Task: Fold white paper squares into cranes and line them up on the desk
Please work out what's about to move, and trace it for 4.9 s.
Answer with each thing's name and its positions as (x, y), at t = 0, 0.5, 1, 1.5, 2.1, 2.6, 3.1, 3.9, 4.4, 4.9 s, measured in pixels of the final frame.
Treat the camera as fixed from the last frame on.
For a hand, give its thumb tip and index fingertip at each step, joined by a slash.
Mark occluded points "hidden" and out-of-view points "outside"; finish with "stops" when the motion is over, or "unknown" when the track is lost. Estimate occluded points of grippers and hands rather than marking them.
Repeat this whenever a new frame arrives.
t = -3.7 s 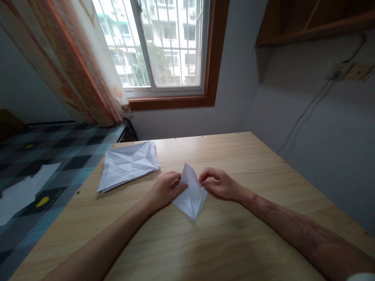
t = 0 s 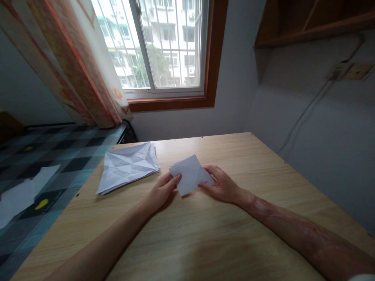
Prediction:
white folded origami paper: (190, 175) (190, 178) (194, 185) (195, 184) (198, 181) stops
left hand: (183, 175)/(188, 173) (181, 172)/(177, 167) (184, 180)/(181, 175) (188, 179)/(186, 179) (199, 202)/(202, 184) (201, 210)/(204, 190) (197, 199)/(200, 192) (188, 192)/(197, 176) (190, 193)/(197, 191) (188, 189)/(194, 188)
right hand: (200, 185)/(198, 171) (201, 176)/(204, 183) (206, 177)/(202, 181) (196, 195)/(200, 181) (206, 176)/(206, 178) (206, 173)/(209, 179) unknown

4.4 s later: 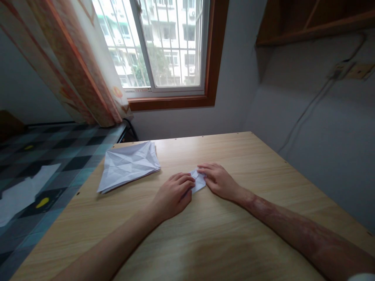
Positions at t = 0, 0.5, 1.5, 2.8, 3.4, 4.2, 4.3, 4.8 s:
white folded origami paper: (198, 180) (196, 180) (193, 185) (198, 183) (198, 184) (196, 186) stops
left hand: (191, 192)/(197, 190) (189, 188)/(194, 187) (188, 185)/(191, 184) (192, 190)/(198, 189) (192, 192)/(198, 190) (193, 196)/(197, 189) (194, 196)/(198, 188) (190, 186)/(194, 186)
right hand: (206, 177)/(196, 171) (204, 178)/(205, 178) (200, 185)/(199, 186) (201, 183)/(201, 182) (201, 183)/(197, 180) (200, 189)/(196, 187) (200, 189)/(196, 188) (201, 198)/(191, 185)

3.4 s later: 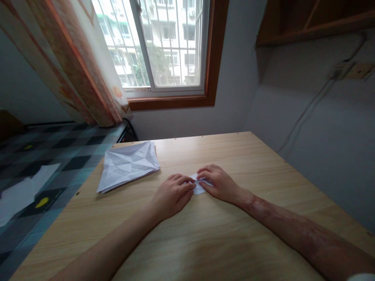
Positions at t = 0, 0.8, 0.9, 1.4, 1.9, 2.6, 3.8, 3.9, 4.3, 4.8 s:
left hand: (192, 192)/(198, 190) (193, 196)/(197, 189) (194, 196)/(197, 188) (189, 187)/(194, 186) (187, 183)/(190, 183) (184, 177)/(185, 175) (192, 189)/(195, 190) (192, 188)/(194, 190) (189, 188)/(195, 189) (191, 191)/(196, 190)
right hand: (201, 183)/(197, 180) (199, 189)/(196, 187) (200, 189)/(196, 188) (201, 198)/(191, 185) (202, 185)/(193, 178) (202, 177)/(200, 173) (200, 188)/(196, 183) (198, 194)/(196, 185) (200, 181)/(198, 183) (201, 183)/(194, 174)

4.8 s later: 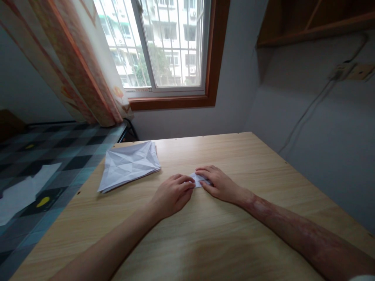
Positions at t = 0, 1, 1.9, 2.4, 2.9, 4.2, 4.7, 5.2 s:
left hand: (192, 191)/(197, 190) (191, 188)/(194, 187) (191, 185)/(193, 187) (191, 186)/(193, 183) (190, 185)/(193, 185) (189, 181)/(186, 172) (193, 179)/(186, 178) (196, 180)/(191, 180)
right hand: (201, 183)/(195, 174) (199, 187)/(195, 184) (199, 182)/(199, 185) (199, 184)/(195, 183) (199, 187)/(201, 190) (200, 180)/(200, 181) (197, 181)/(199, 174) (197, 182)/(198, 178)

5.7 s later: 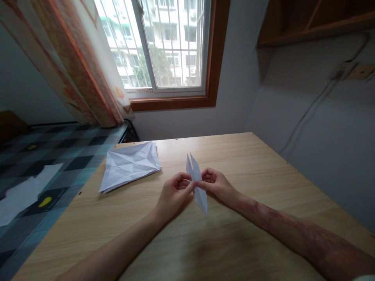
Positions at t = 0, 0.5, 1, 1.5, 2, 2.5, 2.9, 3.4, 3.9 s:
left hand: (197, 182)/(194, 181) (195, 180)/(187, 175) (192, 177)/(185, 176) (192, 177)/(189, 176) (197, 186)/(194, 179) (196, 182)/(190, 181) (195, 182)/(193, 177) (196, 184)/(196, 180) (195, 181)/(192, 181)
right hand: (195, 186)/(201, 180) (198, 179)/(200, 173) (198, 187)/(196, 170) (194, 192)/(195, 166) (197, 182)/(195, 185) (199, 179)/(200, 168) (198, 182)/(197, 173) (198, 182)/(195, 179) (196, 184)/(196, 185)

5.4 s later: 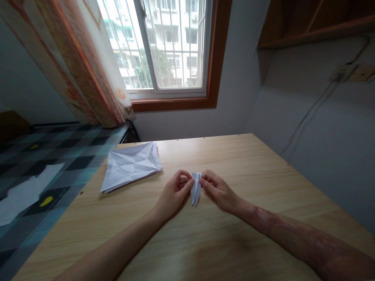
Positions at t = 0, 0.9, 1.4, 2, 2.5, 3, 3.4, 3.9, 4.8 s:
right hand: (200, 180)/(201, 186) (200, 184)/(198, 187) (202, 184)/(204, 184) (198, 182)/(200, 182) (199, 188)/(196, 174) (197, 193)/(195, 173) (197, 188)/(196, 179) (198, 183)/(201, 182) (199, 182)/(201, 173)

